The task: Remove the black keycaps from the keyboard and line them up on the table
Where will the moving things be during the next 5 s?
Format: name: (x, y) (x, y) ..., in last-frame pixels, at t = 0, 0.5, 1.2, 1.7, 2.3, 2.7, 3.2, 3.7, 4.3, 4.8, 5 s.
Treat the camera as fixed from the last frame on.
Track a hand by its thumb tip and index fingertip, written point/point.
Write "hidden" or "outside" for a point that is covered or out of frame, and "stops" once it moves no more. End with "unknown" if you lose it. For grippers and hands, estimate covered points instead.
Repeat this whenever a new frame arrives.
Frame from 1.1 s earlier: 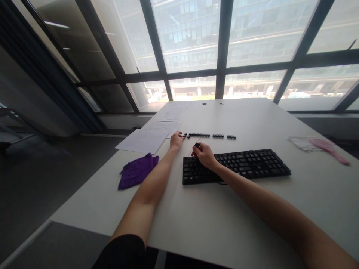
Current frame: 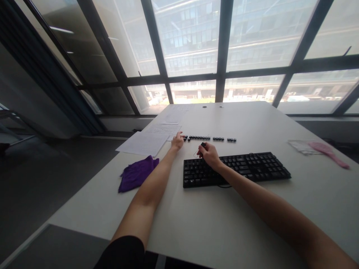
black wire keycap puller: (203, 146) (202, 146) (198, 150) (195, 152) (195, 152) (191, 157) (192, 156) (195, 153) (198, 148) stops
left hand: (181, 138)/(182, 132) (179, 140)/(181, 135) (182, 138)/(185, 134) (189, 163)/(193, 162) (189, 163)/(194, 162) (191, 164)/(194, 163) (194, 163)/(194, 164) (194, 162)/(195, 162) (193, 159)/(193, 153) (193, 158)/(196, 156) (192, 159)/(195, 156)
right hand: (198, 145)/(200, 150) (198, 146)/(200, 150) (195, 150)/(197, 154) (193, 155)/(196, 159) (193, 155)/(195, 159) (191, 161)/(191, 164) (193, 159)/(192, 162) (194, 155)/(196, 159) (195, 150)/(195, 154) stops

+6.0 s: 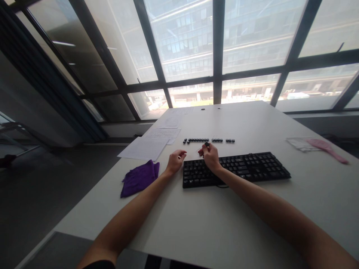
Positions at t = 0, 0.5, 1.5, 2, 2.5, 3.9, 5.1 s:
black wire keycap puller: (206, 146) (215, 144) (213, 144) stops
black keycap: (203, 156) (202, 152) (191, 150) (191, 149) (192, 148) (190, 141) (190, 143)
left hand: (186, 154)/(187, 153) (199, 151)/(199, 150) (192, 151)/(193, 147) (191, 150)/(192, 146) (193, 148)/(194, 146) (190, 142)/(192, 142) (186, 143)/(187, 141)
right hand: (202, 144)/(202, 150) (213, 139)/(211, 146) (209, 141)/(207, 146) stops

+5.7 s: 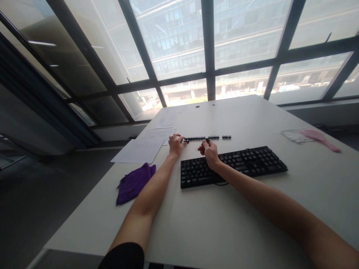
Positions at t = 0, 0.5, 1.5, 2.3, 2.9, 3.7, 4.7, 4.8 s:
black wire keycap puller: (207, 141) (207, 141) (195, 150) (196, 154) (199, 149) stops
black keycap: hidden hidden hidden hidden (195, 157) (196, 155) (187, 148) (188, 147)
left hand: (185, 143)/(185, 139) (186, 142)/(188, 140) (189, 150)/(194, 148) (196, 164)/(196, 164) (196, 159)/(195, 154) (196, 160)/(200, 156) (187, 149)/(188, 147) (189, 147)/(189, 146)
right hand: (203, 139)/(202, 146) (203, 139)/(202, 146) (193, 153)/(194, 157) (194, 158)/(196, 162) (197, 151)/(197, 154) stops

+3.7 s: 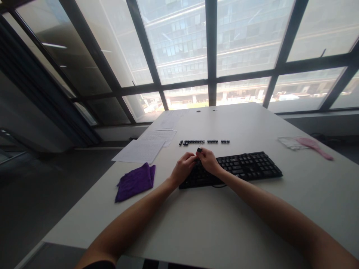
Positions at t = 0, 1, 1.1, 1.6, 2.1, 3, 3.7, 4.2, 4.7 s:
black keycap: (195, 157) (187, 150) (188, 149) (190, 145) stops
left hand: (195, 161)/(199, 158) (187, 152)/(187, 149) (189, 150)/(189, 148) (189, 145)/(190, 145) (189, 145)/(190, 143) (193, 163)/(196, 163) (200, 165)/(199, 164) (198, 163)/(199, 160) (196, 160)/(199, 158)

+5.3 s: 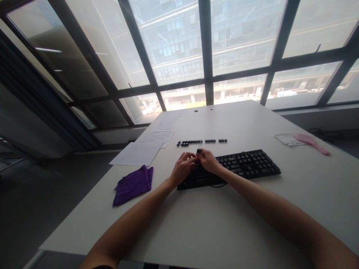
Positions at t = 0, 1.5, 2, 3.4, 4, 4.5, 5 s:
black wire keycap puller: (199, 152) (203, 148) (199, 151) (202, 151) (202, 149) (206, 146) (205, 146)
black keycap: (195, 158) (189, 145) stops
black keycap: hidden hidden hidden (199, 158) (198, 156) (193, 154) (187, 153)
left hand: (195, 162)/(199, 160) (189, 144)/(189, 142) (196, 157)/(199, 157) (199, 161)/(201, 158) (198, 159)/(200, 155) (194, 156)/(194, 153) (188, 154)/(189, 152)
right hand: (197, 154)/(198, 158) (200, 149)/(200, 154) (197, 154)/(199, 158) (200, 153)/(201, 156) (199, 151)/(201, 153) (202, 147)/(204, 150) (202, 148)/(203, 151)

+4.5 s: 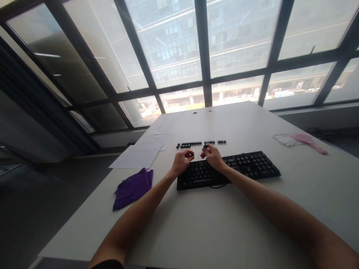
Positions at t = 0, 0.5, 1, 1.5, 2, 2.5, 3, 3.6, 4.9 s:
black wire keycap puller: (205, 147) (204, 148) (204, 148) (204, 149) (206, 147) (201, 153) (205, 156) (207, 151) (208, 151)
black keycap: (192, 155) (187, 155) (191, 150) (191, 145) (192, 145) (192, 146) (192, 146) (192, 146) hidden
black keycap: hidden hidden hidden hidden hidden hidden hidden (202, 159) (195, 146)
left hand: (193, 157)/(194, 155) (188, 156)/(189, 154) (191, 151)/(192, 150) (191, 146)/(192, 145) (191, 147)/(193, 142) (197, 160)/(201, 162) (204, 167)/(205, 165) (203, 163)/(202, 157) (196, 147)/(197, 148)
right hand: (202, 148)/(203, 151) (201, 150)/(202, 153) (201, 150)/(202, 153) (200, 150)/(201, 153) (202, 149)/(203, 152) (199, 156)/(202, 159) (203, 159)/(204, 162) (204, 153)/(205, 155) (204, 153)/(205, 156)

